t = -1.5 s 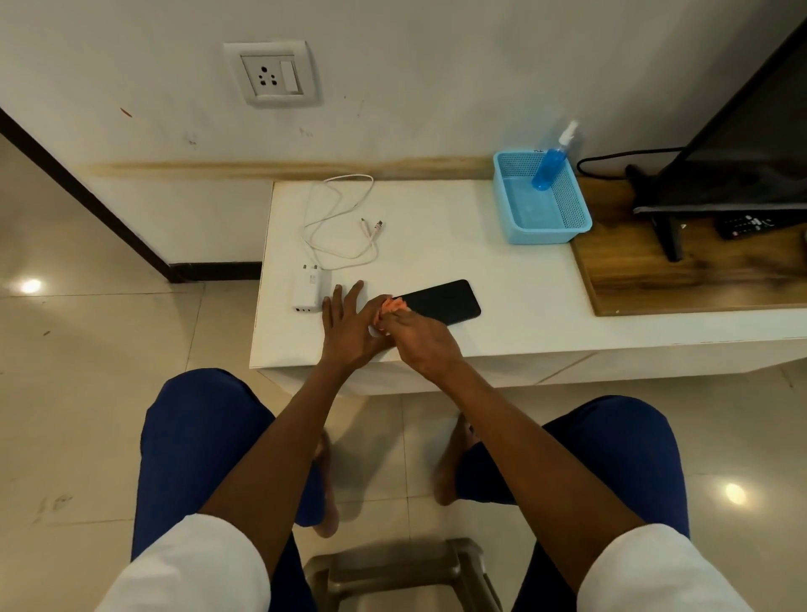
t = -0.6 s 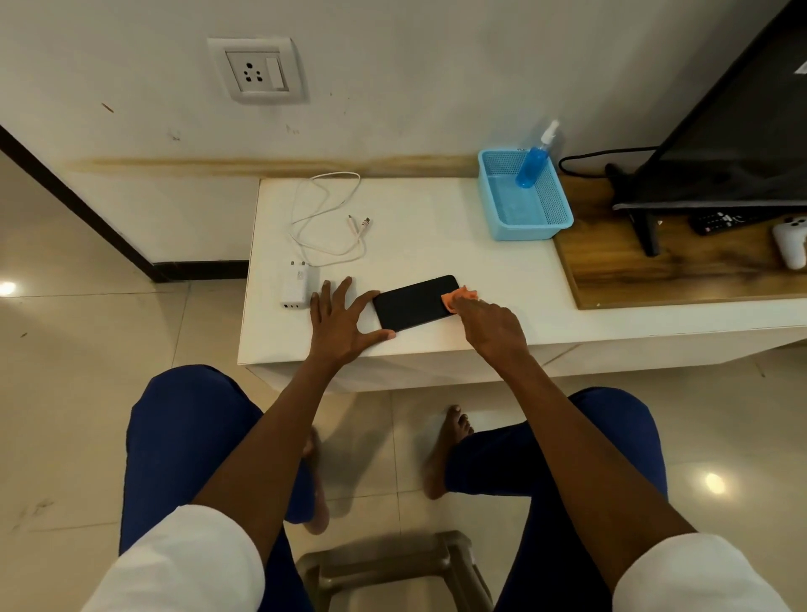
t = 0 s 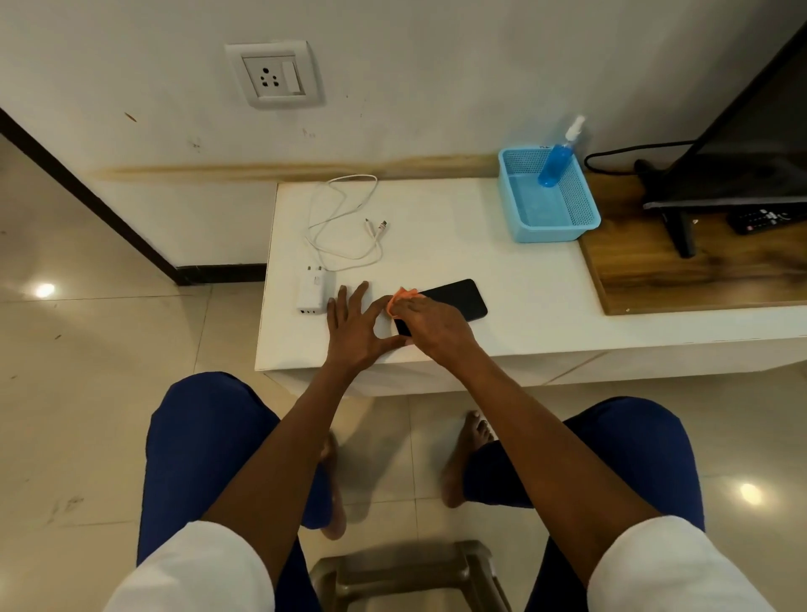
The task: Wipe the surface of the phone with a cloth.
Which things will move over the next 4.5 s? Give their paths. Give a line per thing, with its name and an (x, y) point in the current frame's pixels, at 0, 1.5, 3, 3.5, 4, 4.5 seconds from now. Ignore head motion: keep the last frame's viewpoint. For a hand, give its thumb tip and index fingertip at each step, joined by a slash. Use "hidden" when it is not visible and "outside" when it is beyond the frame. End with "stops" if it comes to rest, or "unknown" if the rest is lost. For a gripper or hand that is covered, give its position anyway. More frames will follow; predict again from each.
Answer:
orange cloth: (402, 299) (490, 293) (526, 252) (532, 226) (551, 191) (531, 211)
left hand: (409, 338)/(386, 296) (394, 319)/(400, 273) (502, 259)/(503, 267) (521, 230)/(513, 233) (502, 215)/(506, 212) (480, 210)/(488, 208)
right hand: (406, 330)/(394, 304) (496, 287)/(488, 290) (540, 249)/(535, 244) (556, 219)/(553, 224) (560, 191)/(563, 189) (548, 212)/(548, 214)

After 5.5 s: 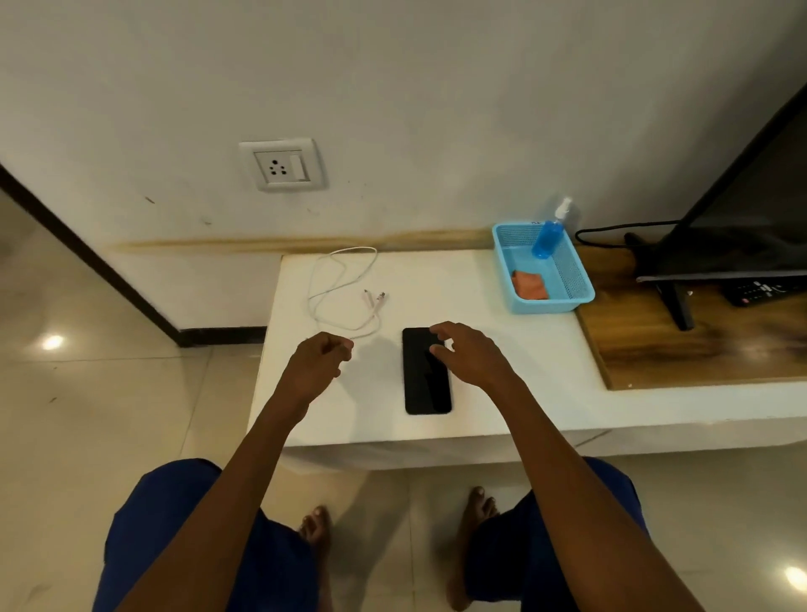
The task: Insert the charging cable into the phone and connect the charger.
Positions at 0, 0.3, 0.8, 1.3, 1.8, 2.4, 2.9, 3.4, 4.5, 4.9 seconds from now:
black smartphone: (426, 371) (426, 371) (426, 371) (426, 371) (426, 371) (426, 371) (426, 371) (426, 368) (407, 335) (371, 314)
white charging cable: (344, 295) (344, 295) (336, 294) (359, 298) (383, 321) (378, 331) (376, 333) (376, 331) (363, 298) (432, 366)
left hand: (346, 346)/(352, 347) (309, 351)/(314, 353) (283, 342)/(289, 348) (311, 331)/(317, 338) (345, 343)/(351, 343) (406, 355)/(410, 364) (385, 350)/(390, 369) (389, 346)/(405, 367) (371, 317)/(412, 323) (320, 294)/(383, 285)
right hand: (434, 346)/(432, 330) (391, 335)/(392, 323) (367, 314)/(385, 319) (405, 289)/(404, 283) (440, 350)/(437, 344) (454, 408)/(450, 409) (457, 391)/(452, 379) (471, 383)/(460, 374) (460, 347)/(450, 344) (458, 339)/(447, 328)

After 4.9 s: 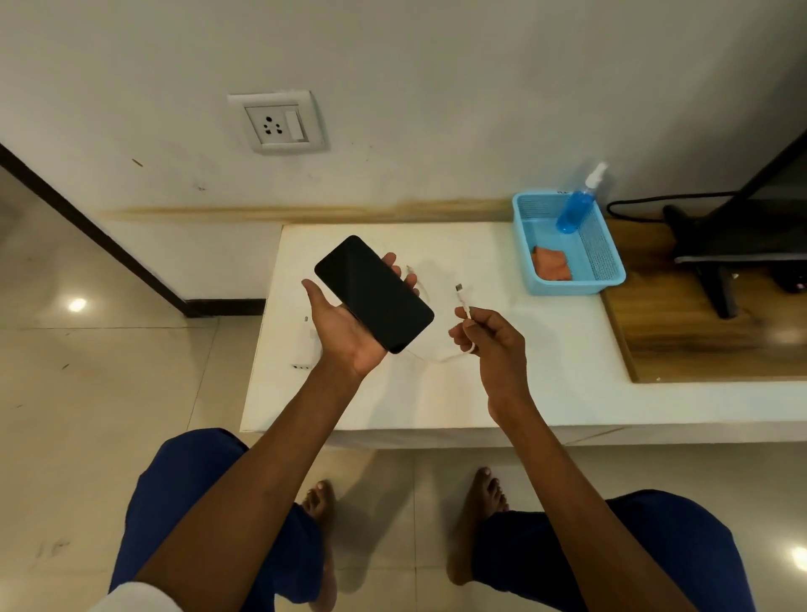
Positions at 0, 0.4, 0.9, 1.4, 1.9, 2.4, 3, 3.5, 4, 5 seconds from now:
black smartphone: (375, 294) (336, 274) (303, 271) (300, 271) (301, 272) (303, 274) (315, 272) (391, 286) (365, 275) (372, 286)
white charging cable: (439, 355) (392, 320) (360, 300) (355, 300) (354, 299) (355, 306) (370, 318) (419, 363) (419, 338) (421, 338)
left hand: (317, 272)/(388, 263) (273, 256)/(350, 235) (236, 259)/(314, 229) (235, 260)/(309, 226) (237, 263)/(312, 228) (238, 265)/(311, 230) (253, 259)/(327, 230) (339, 247)/(405, 253) (309, 259)/(368, 240) (319, 269)/(375, 252)
right hand: (469, 325)/(457, 313) (423, 289)/(414, 282) (392, 290)/(390, 279) (381, 299)/(380, 290) (383, 297)/(383, 289) (377, 303)/(382, 298) (390, 295)/(388, 287) (436, 292)/(424, 297) (423, 319)/(433, 307) (426, 324)/(436, 319)

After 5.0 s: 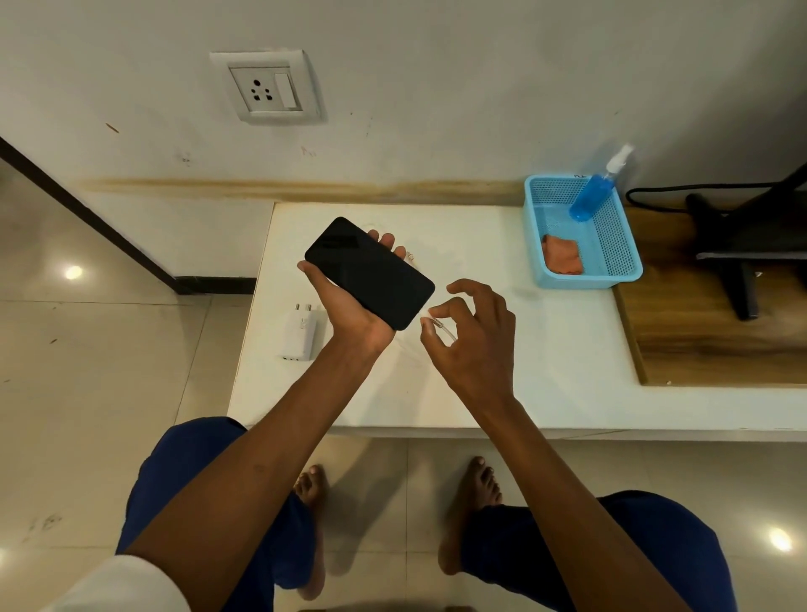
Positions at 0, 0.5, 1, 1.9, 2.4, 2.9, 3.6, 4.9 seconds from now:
black smartphone: (369, 274) (368, 269) (370, 272) (439, 281) (466, 311) (457, 314) stops
white charging cable: (420, 343) (418, 340) (421, 341) (415, 359) (392, 336) (392, 336) (392, 336) (336, 319)
left hand: (311, 256)/(373, 237) (310, 251)/(371, 234) (312, 254)/(372, 236) (376, 251)/(418, 265) (393, 318)/(394, 306) (365, 299)/(372, 289) (359, 301)/(365, 290) (304, 307)/(317, 305)
right hand: (426, 320)/(437, 315) (422, 319)/(436, 302) (427, 319)/(437, 314) (475, 295)/(467, 282) (490, 323)/(489, 316) (460, 325)/(481, 321) (430, 344)/(491, 301) (388, 273)/(383, 274)

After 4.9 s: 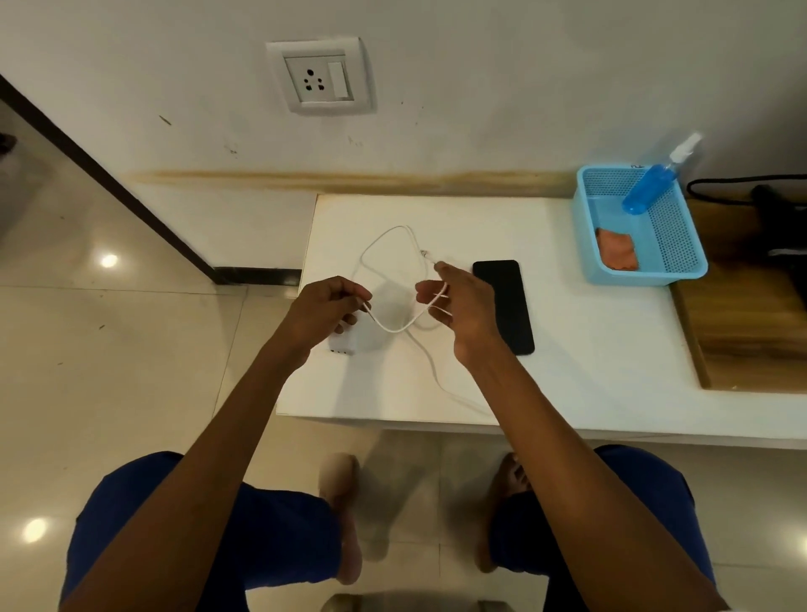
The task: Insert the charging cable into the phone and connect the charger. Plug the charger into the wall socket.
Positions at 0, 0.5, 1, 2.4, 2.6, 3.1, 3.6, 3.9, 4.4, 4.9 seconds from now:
white charging cable: (401, 315) (378, 321) (349, 316) (317, 298) (320, 298) (329, 304) (330, 302) (330, 301) (330, 311) (327, 338)
white charger adapter: (340, 341) (350, 318) (289, 279) (274, 264) (275, 263) (282, 266) (280, 266) (291, 270) (286, 268) (301, 269)
left hand: (353, 301)/(367, 299) (368, 333)/(332, 303) (287, 267)/(293, 272) (274, 258)/(285, 261) (278, 259)/(285, 259) (289, 265)/(292, 263) (289, 262)/(291, 258) (299, 266)/(298, 264) (308, 260)/(280, 259) (300, 252)/(294, 251)
right hand: (439, 268)/(432, 269) (422, 267)/(416, 246) (374, 265)/(371, 249) (327, 283)/(332, 279) (329, 283)/(333, 279) (332, 289)/(337, 287) (325, 295)/(334, 272) (330, 292)/(339, 284) (318, 297)/(329, 288) (325, 281)/(323, 276)

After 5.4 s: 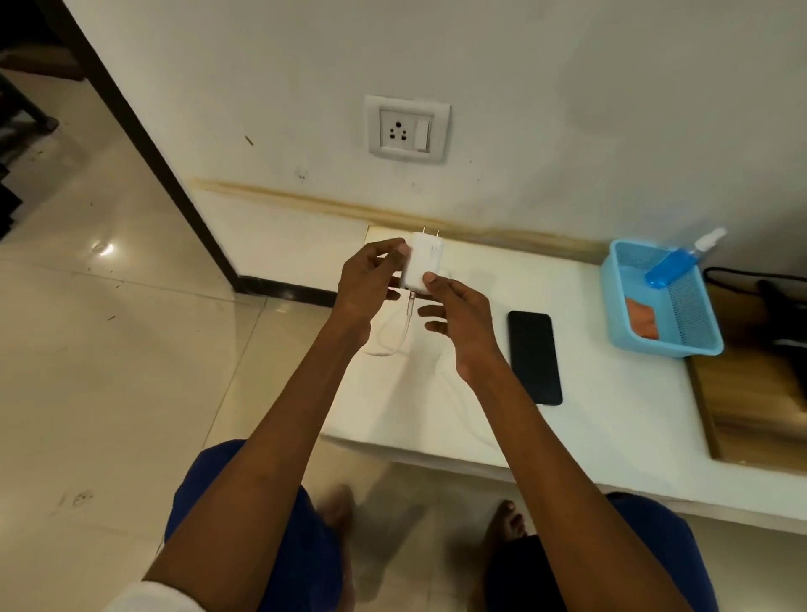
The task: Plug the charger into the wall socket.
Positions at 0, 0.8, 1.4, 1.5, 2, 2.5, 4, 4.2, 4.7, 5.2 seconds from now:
black smartphone: (535, 357) (535, 357) (535, 357) (535, 357) (535, 357) (535, 357) (505, 332) (494, 326) (480, 328) (473, 317)
white charging cable: (407, 341) (416, 306) (413, 293) (413, 290) (428, 298) (461, 286) stops
white charger adapter: (422, 262) (387, 164) (390, 157) stops
left hand: (402, 247)/(403, 244) (330, 203)/(332, 196) (324, 196)/(329, 189) (322, 197)/(329, 188) (342, 202)/(355, 200) (407, 228)/(419, 236) (478, 298)/(468, 310) (462, 314)/(440, 302) (462, 365)/(435, 317) (429, 335)/(406, 296)
right hand: (427, 275)/(421, 285) (388, 171)/(391, 182) (396, 164)/(398, 173) (397, 160)/(399, 168) (398, 160)/(400, 167) (497, 232)/(490, 234) (501, 358)/(508, 339) (496, 349)/(507, 322) (485, 352)/(499, 287) (467, 339)/(500, 293)

